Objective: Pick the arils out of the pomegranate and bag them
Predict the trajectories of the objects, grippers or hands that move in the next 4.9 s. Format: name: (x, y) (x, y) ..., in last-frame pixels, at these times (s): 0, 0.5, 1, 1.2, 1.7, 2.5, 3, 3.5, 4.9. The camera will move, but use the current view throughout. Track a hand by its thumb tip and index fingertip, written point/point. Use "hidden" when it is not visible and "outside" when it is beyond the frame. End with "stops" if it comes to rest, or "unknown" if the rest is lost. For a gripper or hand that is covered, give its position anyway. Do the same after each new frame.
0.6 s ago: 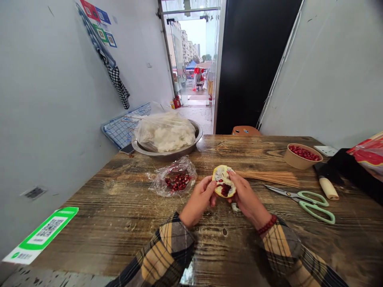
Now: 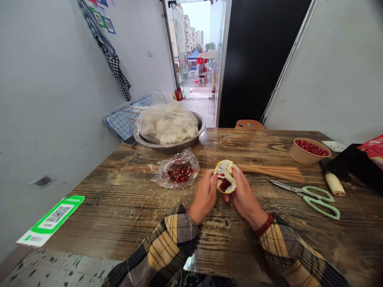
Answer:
partly peeled yellow pomegranate: (226, 177) (226, 175) (233, 172) (230, 174) (227, 177) (227, 182) (228, 183) (229, 182) (232, 172)
left hand: (217, 175)/(222, 176) (217, 175)/(221, 173) (218, 175)/(223, 179) (217, 173)/(222, 176) (218, 176)/(220, 183) (227, 181)/(223, 179) (221, 186)/(224, 184) (223, 185)/(224, 183) (222, 176)/(222, 178)
right hand: (232, 169)/(225, 168) (233, 168)/(224, 172) (242, 164)/(233, 165) (239, 168)/(232, 164) (234, 171)/(229, 165) (231, 169)/(223, 174) (232, 168)/(224, 177) unknown

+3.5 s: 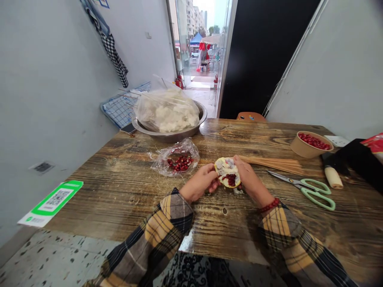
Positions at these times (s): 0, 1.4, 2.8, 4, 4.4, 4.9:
partly peeled yellow pomegranate: (228, 172) (231, 162) (226, 165) (228, 164) (235, 158) (239, 157)
left hand: (222, 175)/(223, 173) (221, 165)/(221, 168) (227, 173)/(225, 175) (220, 164)/(219, 171) (217, 169)/(219, 166) (214, 208)/(213, 207)

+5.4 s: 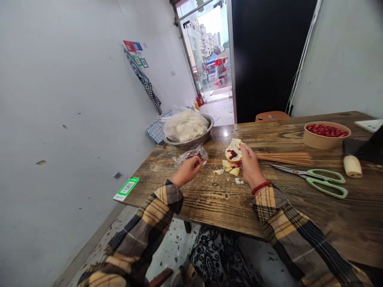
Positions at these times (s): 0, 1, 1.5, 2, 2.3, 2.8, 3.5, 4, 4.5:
partly peeled yellow pomegranate: (235, 151) (228, 156) (227, 159) (228, 158) (228, 159) (229, 160) (228, 162) (227, 162) (230, 159)
left hand: (201, 167)/(202, 169) (218, 153)/(220, 156) (225, 160)/(226, 160) (223, 165)/(227, 160) (227, 163)/(228, 161) (219, 157)/(224, 163) (222, 159)/(221, 166) (226, 162)/(226, 164) (218, 160)/(223, 162)
right hand: (241, 144)/(236, 147) (235, 146)/(229, 151) (232, 151)/(229, 150) (235, 151)/(230, 152) (233, 152)/(230, 152) (233, 150)/(230, 156) (231, 152)/(227, 159) (232, 151)/(229, 159) (236, 147)/(229, 157)

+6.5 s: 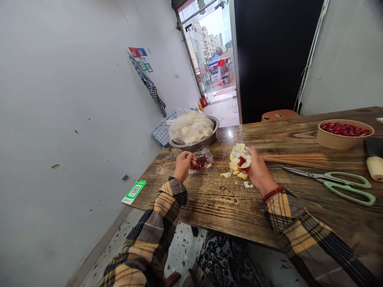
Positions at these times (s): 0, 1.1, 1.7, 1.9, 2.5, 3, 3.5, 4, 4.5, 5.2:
partly peeled yellow pomegranate: (241, 156) (238, 155) (242, 156) (237, 157) (234, 160) (229, 164) (234, 164) (232, 166) (232, 170) (235, 164)
left hand: (194, 153)/(195, 157) (233, 158)/(232, 164) (232, 161)/(232, 162) (229, 160)/(231, 160) (228, 159)/(229, 159) (225, 159)/(222, 167) (218, 154)/(217, 163) (222, 158)/(223, 155) (226, 161)/(228, 170) (223, 159)/(227, 159)
right hand: (250, 147)/(240, 154) (246, 146)/(239, 152) (248, 149)/(240, 154) (246, 149)/(238, 154) (240, 153)/(236, 151) (232, 160)/(231, 154) (235, 155)/(233, 159) (237, 155)/(232, 155) (232, 161)/(229, 161) (238, 153)/(234, 162)

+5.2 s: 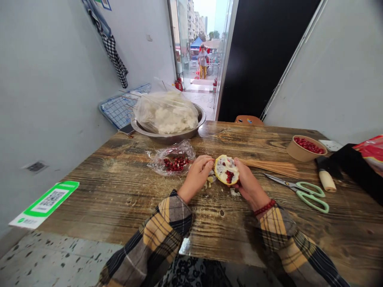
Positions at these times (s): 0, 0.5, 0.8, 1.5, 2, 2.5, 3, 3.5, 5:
partly peeled yellow pomegranate: (227, 171) (222, 166) (220, 165) (226, 172) (225, 176) (230, 169) (236, 165) stops
left hand: (213, 163)/(217, 163) (219, 165)/(220, 163) (217, 163)/(211, 161) (217, 164)/(219, 159) (216, 166)/(216, 169) (209, 163)/(211, 165) (200, 165)/(201, 168) (201, 209)/(201, 213) (199, 215)/(198, 218)
right hand: (232, 158)/(224, 167) (234, 158)/(221, 157) (234, 158)/(219, 160) (234, 160)/(222, 159) (227, 164)/(217, 165) (242, 157)/(229, 158) (249, 154)/(234, 155) stops

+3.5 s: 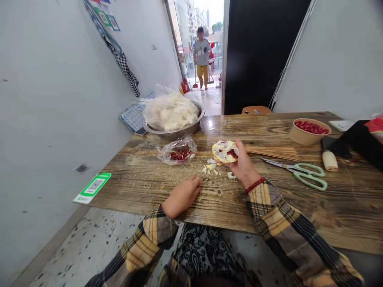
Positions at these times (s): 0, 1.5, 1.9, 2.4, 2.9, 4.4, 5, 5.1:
partly peeled yellow pomegranate: (226, 151) (225, 151) (225, 151) (224, 151) (220, 154) (219, 159) stops
left hand: (200, 189)/(200, 192) (198, 193)/(197, 195) (197, 186)/(194, 189) (210, 147)/(211, 152) (210, 149)/(211, 155) (206, 150)/(207, 160) (203, 148)/(206, 159) (202, 148)/(206, 158)
right hand: (236, 139)/(223, 143) (236, 138)/(223, 142) (236, 139)/(224, 142) (235, 139)/(223, 141) (229, 141)/(216, 144) (226, 148)/(218, 149) stops

